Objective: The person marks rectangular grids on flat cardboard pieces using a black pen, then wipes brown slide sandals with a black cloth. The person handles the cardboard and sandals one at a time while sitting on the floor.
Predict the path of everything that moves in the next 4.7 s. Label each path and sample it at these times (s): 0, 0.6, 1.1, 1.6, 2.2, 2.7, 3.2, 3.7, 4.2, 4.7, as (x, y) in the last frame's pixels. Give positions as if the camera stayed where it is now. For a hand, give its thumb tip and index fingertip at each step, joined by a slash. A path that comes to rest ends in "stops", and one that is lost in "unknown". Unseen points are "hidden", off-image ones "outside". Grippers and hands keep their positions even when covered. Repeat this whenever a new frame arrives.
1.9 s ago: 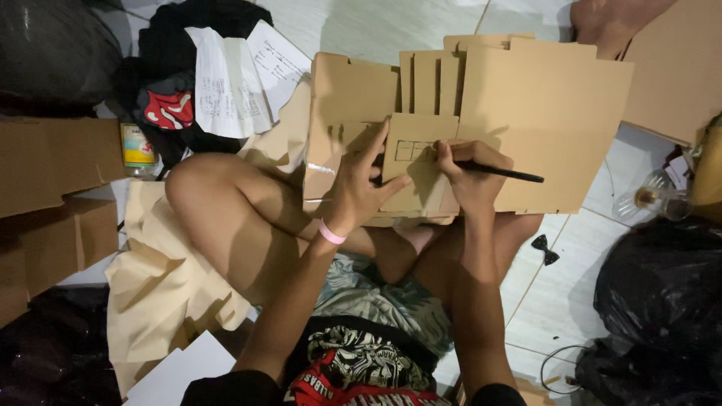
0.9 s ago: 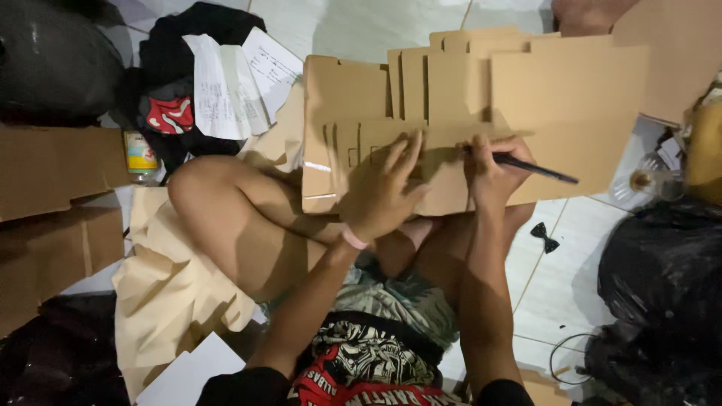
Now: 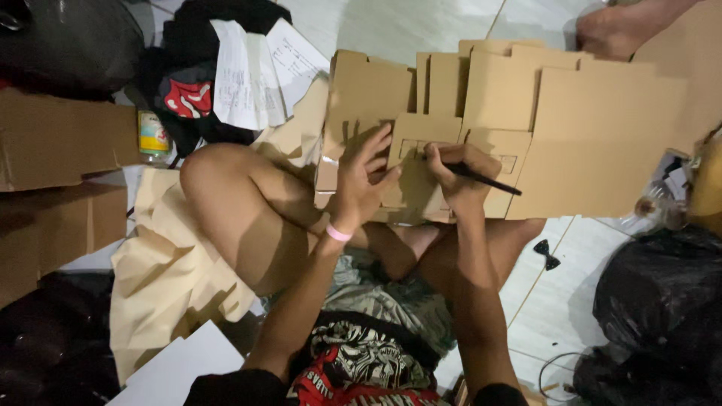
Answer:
black pen: (476, 176) (475, 170) (475, 169) (474, 169) (483, 168) (479, 170) (479, 171) (488, 174) (494, 171) (494, 174)
left hand: (401, 172)/(388, 128) (399, 164)/(385, 120) (396, 164)/(379, 116) (395, 164)/(379, 116) (394, 166)/(378, 118) (394, 169)/(375, 120) (393, 170)/(375, 122) (391, 173)/(372, 125) (390, 171)/(370, 125) (390, 169)/(375, 131)
right hand: (433, 144)/(438, 155) (429, 142)/(435, 146) (429, 139)/(434, 145) (426, 141)/(433, 149) (435, 140)/(439, 150) (429, 143)/(434, 149) (429, 143)/(434, 152) (440, 144)/(446, 153) (442, 144)/(446, 152) (445, 149)/(453, 165)

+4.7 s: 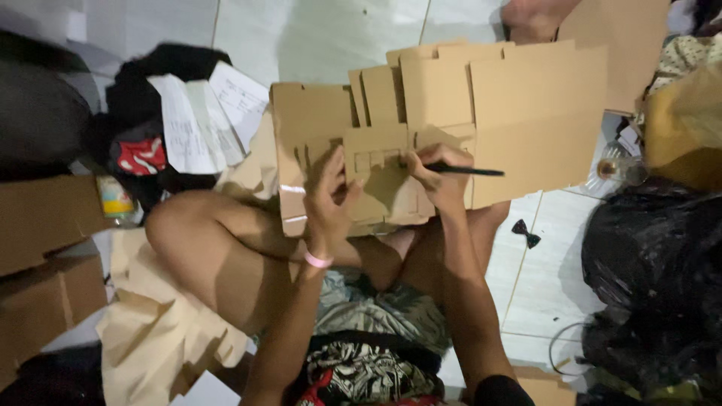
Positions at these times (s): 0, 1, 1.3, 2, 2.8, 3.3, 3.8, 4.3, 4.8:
black pen: (456, 169) (409, 176) stops
loose stack of flat cardboard pieces with grids: (474, 130) (455, 132) stops
left hand: (360, 181)/(340, 148) (345, 177)/(319, 152) (346, 186)/(325, 147) (346, 188)/(323, 146) (345, 187)/(323, 146) (345, 188)/(322, 147) (344, 187)/(322, 147) (346, 187)/(320, 145) (294, 358)/(298, 306)
right hand: (408, 154)/(418, 167) (362, 162)/(372, 169) (362, 159)/(372, 166) (363, 161)/(371, 165) stops

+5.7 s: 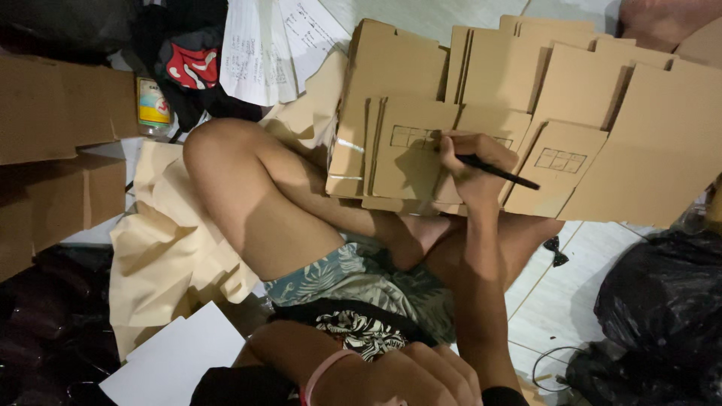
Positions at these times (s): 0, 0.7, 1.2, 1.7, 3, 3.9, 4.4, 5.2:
black pen: (491, 169) (497, 168) (515, 184) (521, 210) (469, 163) (486, 167) (485, 167) (491, 166)
left hand: outside outside outside/(440, 401) (412, 180)/(377, 136) (424, 174)/(381, 124) (401, 164)/(394, 123) stops
right hand: (443, 137)/(449, 143) (448, 136)/(454, 144) (468, 148)/(479, 171) (484, 177)/(486, 196) (426, 134)/(434, 146) (433, 140)/(440, 145) stops

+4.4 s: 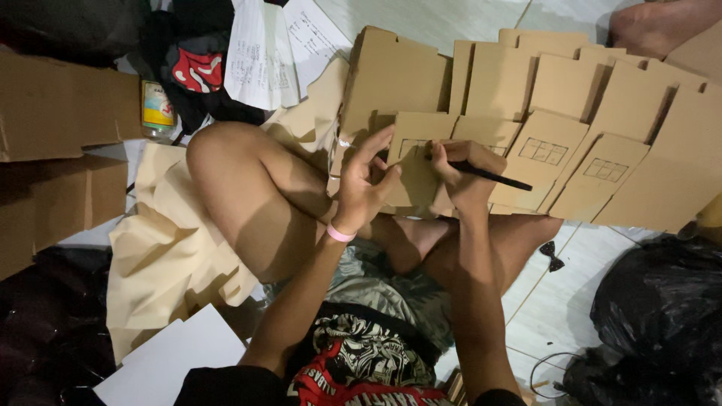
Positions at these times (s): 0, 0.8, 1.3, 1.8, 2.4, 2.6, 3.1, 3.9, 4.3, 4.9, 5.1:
black pen: (482, 173) (487, 172) (485, 170) (483, 170) (486, 170) (498, 171) (490, 177) (484, 176) (610, 255) (595, 228) (590, 218)
loose stack of flat cardboard pieces with grids: (553, 135) (553, 135) (553, 135) (553, 135) (553, 135) (553, 135) (553, 135) (553, 135) (553, 148) (560, 144) (545, 148)
left hand: (400, 170)/(390, 128) (401, 170)/(391, 129) (401, 169)/(391, 128) (401, 170)/(390, 130) (400, 170)/(390, 130) (400, 168)/(390, 128) (398, 168)/(387, 130) (393, 165)/(382, 129) (398, 155)/(375, 117) (376, 128)/(364, 96) (372, 132)/(360, 105)
right hand: (436, 142)/(442, 151) (435, 144)/(442, 149) (436, 143)/(443, 150) (436, 143)/(444, 149) (438, 142)/(444, 145) (451, 142)/(454, 152) (444, 145)/(453, 156) (444, 143)/(452, 154) (620, 225)/(619, 223) (535, 218)/(533, 220) (647, 233)/(614, 235)

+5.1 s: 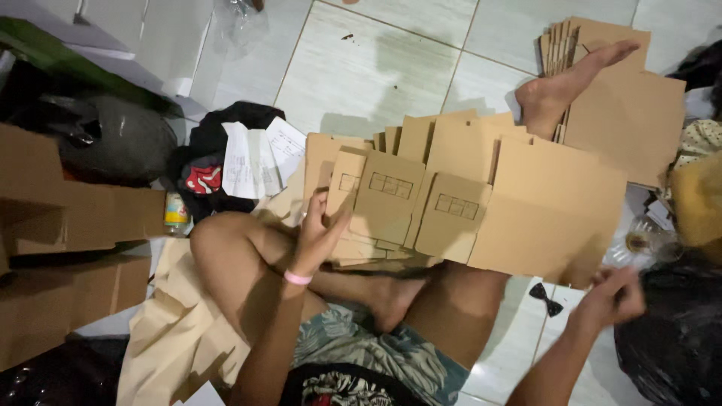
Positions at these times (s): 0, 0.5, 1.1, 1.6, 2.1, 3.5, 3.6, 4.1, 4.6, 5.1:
black pen: (569, 259) (548, 239) (546, 311) (581, 301) (555, 290) (640, 300) (633, 304) (581, 289) (596, 315) (570, 288)
loose stack of flat cardboard pieces with grids: (485, 201) (453, 229) (461, 240) (581, 242) (502, 219) (559, 201) (558, 202) (497, 191) (621, 190) (577, 153)
strapped bundle of flat cardboard: (327, 169) (327, 169) (327, 169) (327, 169) (327, 169) (384, 202) (378, 200) (363, 179) (396, 173) (390, 179)
single flat cardboard piece: hidden hidden hidden hidden hidden (365, 193) (365, 192) (344, 170) (368, 164) (366, 171)
left hand: (346, 212)/(335, 194) (371, 216)/(356, 196) (358, 291)/(361, 268) (364, 249)/(358, 234) (377, 218)/(358, 179) (341, 255)/(300, 207) (342, 259)/(307, 205) (323, 253)/(304, 229) (399, 328)/(389, 289) (424, 318)/(424, 302)
right hand: (636, 266)/(608, 275) (535, 233)/(539, 222) (542, 303)/(544, 299) (578, 272)/(598, 267) (553, 256)/(552, 259) (620, 267)/(619, 273) (619, 272)/(613, 278) (576, 252)/(568, 253) (580, 275)/(587, 279) (567, 254)/(568, 243)

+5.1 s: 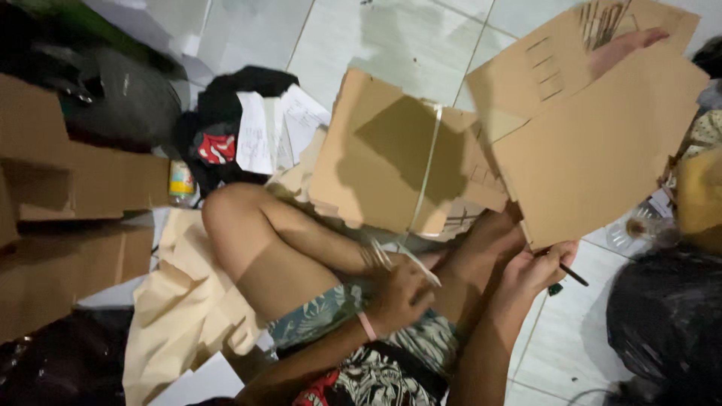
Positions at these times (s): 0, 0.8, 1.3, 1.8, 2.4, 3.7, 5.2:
black pen: (570, 272) (603, 293) (586, 284) (581, 252) (602, 303) hidden (468, 147)
loose stack of flat cardboard pieces with grids: (592, 141) (602, 167) (575, 173) (522, 154) (559, 203) (505, 130) (540, 246)
strapped bundle of flat cardboard: (400, 158) (396, 114) (394, 120) (387, 128) (416, 127) (416, 127) (387, 110)
single flat cardboard piece: (378, 149) (377, 92) (380, 100) (346, 82) (308, 115) outside hidden
left hand: (429, 297)/(430, 281) (338, 128)/(290, 112) (335, 121)/(310, 103) (290, 65)/(281, 61) (224, 127)/(227, 126) outside (308, 82)/(292, 79)
right hand: (569, 240)/(570, 228) (620, 268)/(613, 262) (596, 258)/(587, 249) (586, 224)/(582, 210) (612, 271)/(606, 257) (631, 139)/(628, 133) (468, 143)/(479, 107)

